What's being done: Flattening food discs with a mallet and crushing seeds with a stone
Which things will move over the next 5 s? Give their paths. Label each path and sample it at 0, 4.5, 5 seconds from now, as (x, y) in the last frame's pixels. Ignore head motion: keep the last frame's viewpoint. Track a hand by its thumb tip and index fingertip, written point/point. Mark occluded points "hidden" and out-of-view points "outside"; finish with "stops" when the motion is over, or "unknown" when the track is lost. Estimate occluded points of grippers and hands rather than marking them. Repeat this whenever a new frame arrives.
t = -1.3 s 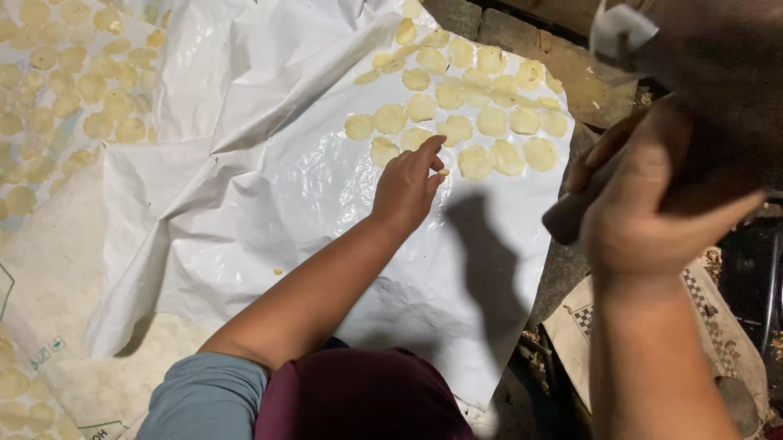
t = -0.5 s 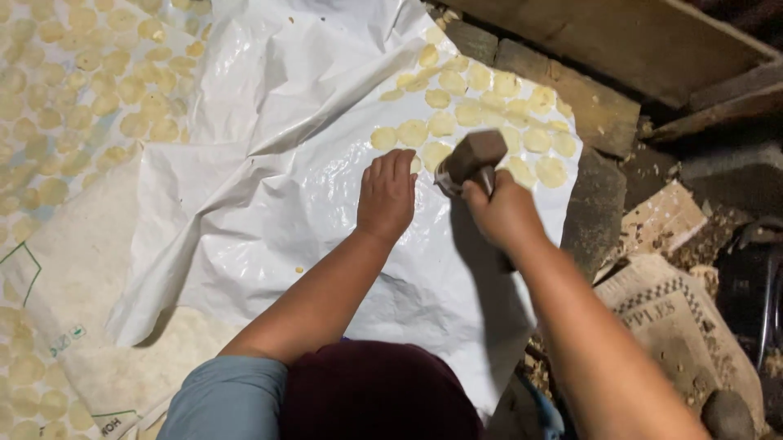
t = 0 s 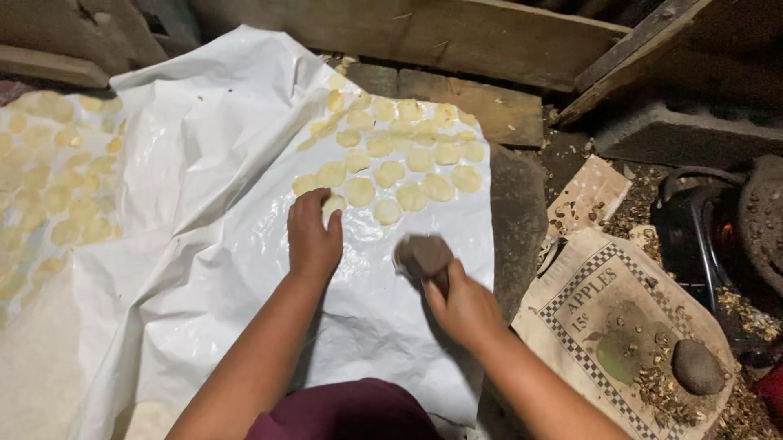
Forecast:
brown mallet: (431, 269) (412, 262) (412, 262)
right hand: (430, 285)/(447, 272) outside outside

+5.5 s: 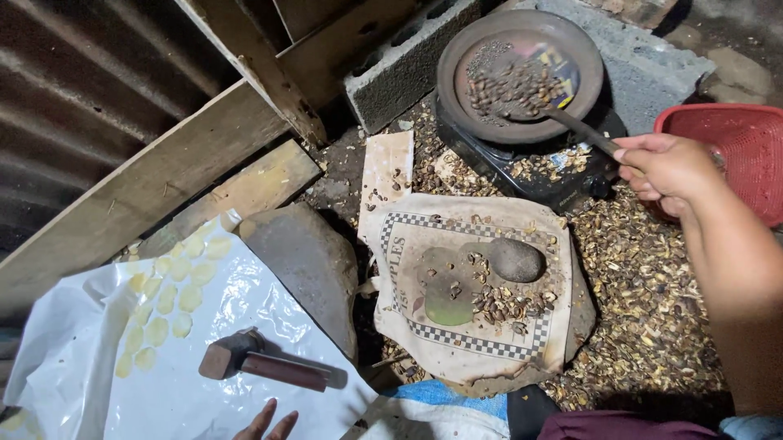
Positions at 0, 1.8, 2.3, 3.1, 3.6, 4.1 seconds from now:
long-handled slotted ladle: (575, 125) (552, 125) (580, 114) (538, 124) (541, 122) (581, 110)
right hand: (623, 157)/(615, 149) (592, 160)/(586, 150) (618, 146)/(614, 133) (573, 152)/(571, 140) (574, 153)/(570, 145) (613, 142)/(610, 131)

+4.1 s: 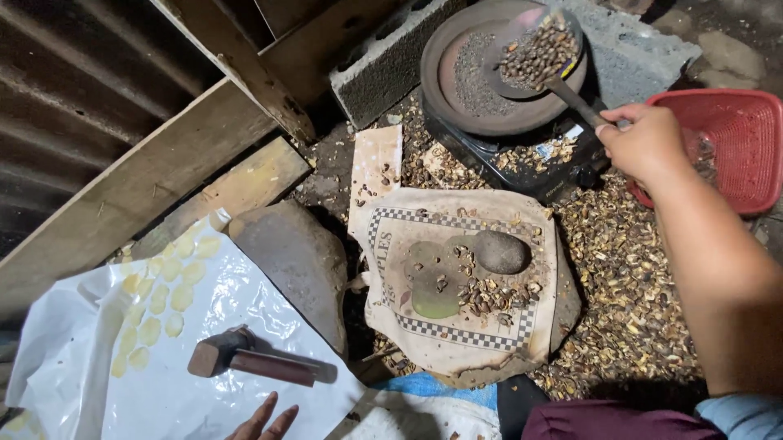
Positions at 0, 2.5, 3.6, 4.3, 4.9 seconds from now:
oval grey stone: (500, 252) (500, 252) (500, 252) (500, 252) (516, 238)
long-handled slotted ladle: (575, 100) (550, 120) stops
right hand: (607, 133)/(604, 122) (594, 149)/(587, 141) (495, 80)/(499, 83) (461, 282)/(457, 265) (491, 248)/(504, 227)

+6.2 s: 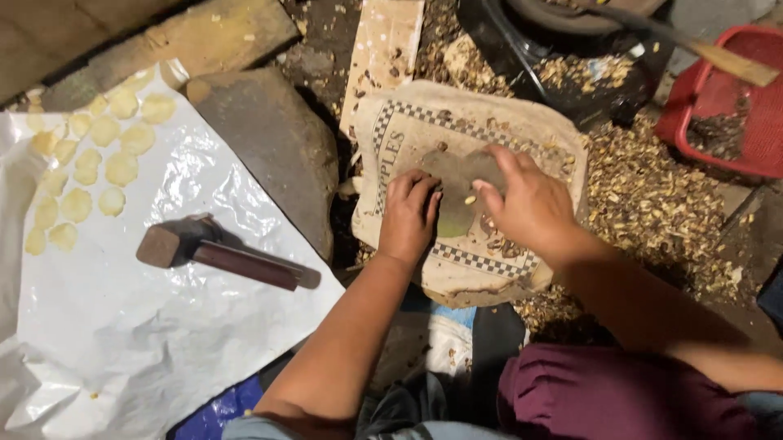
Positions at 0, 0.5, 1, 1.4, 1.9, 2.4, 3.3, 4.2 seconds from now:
oval grey stone: (487, 172) (467, 181) (468, 183) (453, 192) (462, 190) (450, 169) (445, 171) (440, 174)
left hand: (441, 198)/(438, 185) (448, 200)/(439, 180) (433, 194)/(431, 184) (430, 201)/(426, 179) (433, 197)/(429, 181) (421, 198)/(417, 186) (405, 193)/(407, 177) (426, 207)/(403, 171)
right hand: (481, 192)/(485, 154) (467, 199)/(467, 162) (459, 199)/(456, 164) (450, 205)/(446, 169) (461, 207)/(454, 172) (445, 188)/(450, 153) (442, 188)/(441, 152) (435, 192)/(438, 157)

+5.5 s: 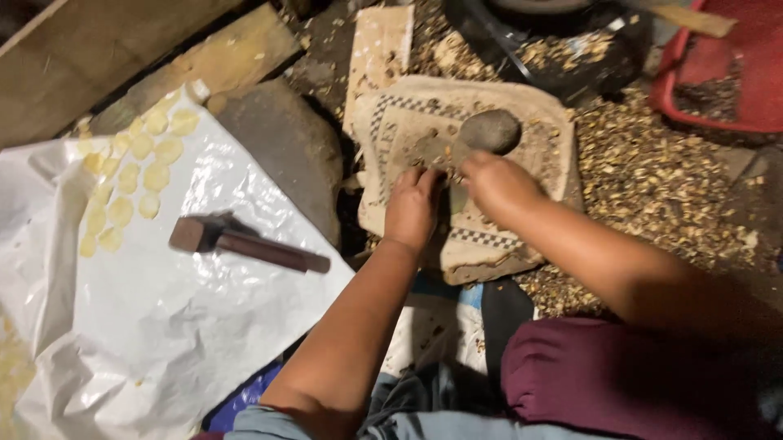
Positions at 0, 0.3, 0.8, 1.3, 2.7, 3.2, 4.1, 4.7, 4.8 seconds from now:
brown mallet: (232, 242) (232, 242) (232, 242) (232, 242) (232, 242) (229, 230) (159, 115) (161, 118) (145, 101)
handful of pale seed kernels: hidden hidden (489, 201) (458, 220) (77, 163) (195, 207) (169, 172) hidden hidden
left hand: (429, 192)/(438, 175) (426, 178)/(434, 165) (387, 184)/(398, 183) (416, 198)/(410, 182) (62, 156)/(92, 148) (194, 202)/(194, 196) (170, 170)/(158, 155) (132, 191)/(114, 180) (159, 194)/(135, 182)
right hand: (465, 185)/(470, 179) (477, 185)/(477, 181) (484, 215)/(474, 210) (455, 234)/(451, 226) (275, 199)/(268, 182) (228, 252)/(253, 227) (149, 128)/(183, 121) (155, 136)/(196, 122) (140, 131)/(180, 117)

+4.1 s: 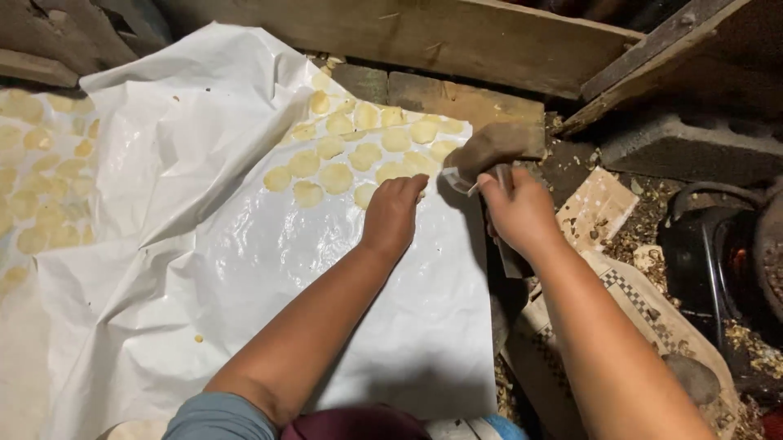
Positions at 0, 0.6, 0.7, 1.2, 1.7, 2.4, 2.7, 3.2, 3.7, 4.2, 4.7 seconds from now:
brown mallet: (493, 167) (474, 160) (491, 147) (456, 165) (478, 159) (504, 152) (447, 170) (447, 160) (411, 185) (534, 122) (410, 173)
left hand: (421, 192)/(426, 174) (398, 197)/(390, 174) (413, 216)/(401, 187) (403, 211)/(406, 202) (410, 205)/(399, 194) (410, 194)/(408, 170) (397, 230)/(393, 217) (392, 208)/(385, 203) (371, 228)/(368, 216) (385, 212)/(392, 193) (355, 244)/(357, 234)
right hand: (483, 175)/(496, 181) (465, 175)/(488, 180) (467, 166)/(492, 174) (452, 175)/(483, 169) (459, 188)/(479, 180) (472, 184)/(481, 184) (437, 194)/(463, 193) (432, 184)/(455, 195) (403, 218)/(429, 212) (510, 158)/(523, 166) (407, 202)/(434, 200)

